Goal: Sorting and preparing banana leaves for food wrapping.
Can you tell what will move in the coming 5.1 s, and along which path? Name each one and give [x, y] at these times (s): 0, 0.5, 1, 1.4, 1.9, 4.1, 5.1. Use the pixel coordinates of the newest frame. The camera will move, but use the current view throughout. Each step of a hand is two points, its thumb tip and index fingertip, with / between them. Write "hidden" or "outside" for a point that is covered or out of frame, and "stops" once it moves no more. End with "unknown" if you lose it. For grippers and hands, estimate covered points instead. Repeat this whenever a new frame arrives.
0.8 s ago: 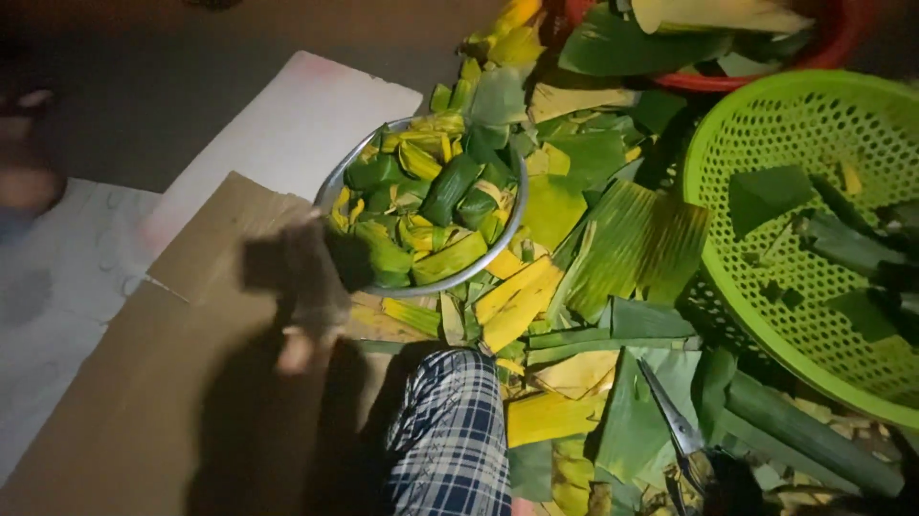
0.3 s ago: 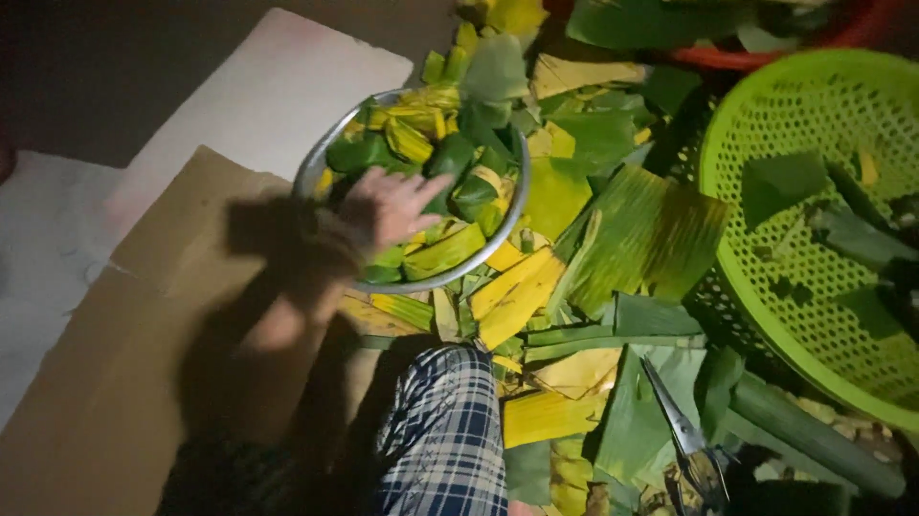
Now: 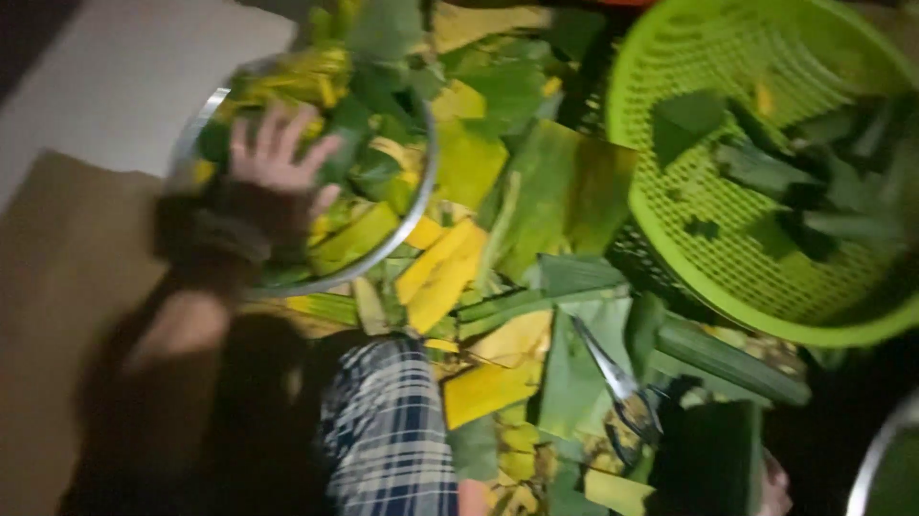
metal scissors with black handles: [625, 390] [625, 390] [615, 379] [741, 405] [729, 404] hidden hidden
rounded light green banana leaf piece: hidden hidden hidden hidden hidden [712, 418] [709, 398]
dark green banana leaf parcel: [240, 222] [262, 211] [282, 200] stops
left hand: [342, 192]/[345, 147] [347, 175]/[338, 116] [603, 435]/[603, 363] [577, 408]/[576, 346] [531, 340]/[488, 278] [625, 415]/[629, 395] [553, 419]/[560, 423]

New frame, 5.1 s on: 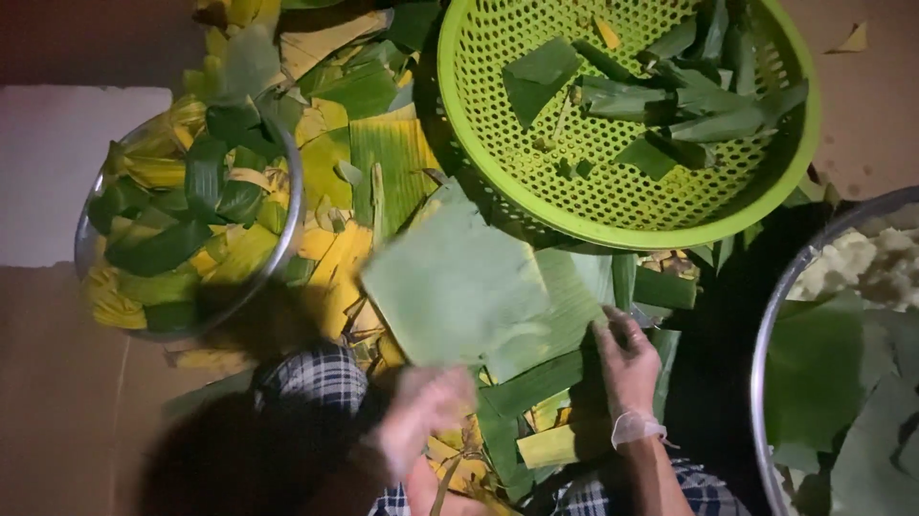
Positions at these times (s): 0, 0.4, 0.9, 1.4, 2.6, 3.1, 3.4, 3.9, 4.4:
pale green banana leaf with torn edge: [454, 287] [513, 307] [443, 284] [455, 310] [418, 276] [463, 321] [427, 363] [443, 366] hidden
smooth green banana leaf sheet: hidden hidden hidden hidden [621, 381] [537, 328] [460, 281] [447, 270] [468, 291]
left hand: [446, 377]/[463, 381] [451, 322]/[431, 281] [372, 289]/[363, 282] [411, 335]/[401, 300] [373, 305]/[348, 288] [409, 321]/[405, 301] [402, 297]/[404, 298] [421, 312]/[420, 323] [423, 318]/[410, 326]
right hand: [591, 328]/[601, 307] [584, 334]/[602, 304] [590, 340]/[609, 306] [618, 339]/[654, 296] [699, 345]/[716, 322] [549, 321]/[545, 297] [485, 237]/[500, 223] [481, 245]/[490, 212] [722, 138]/[709, 113]

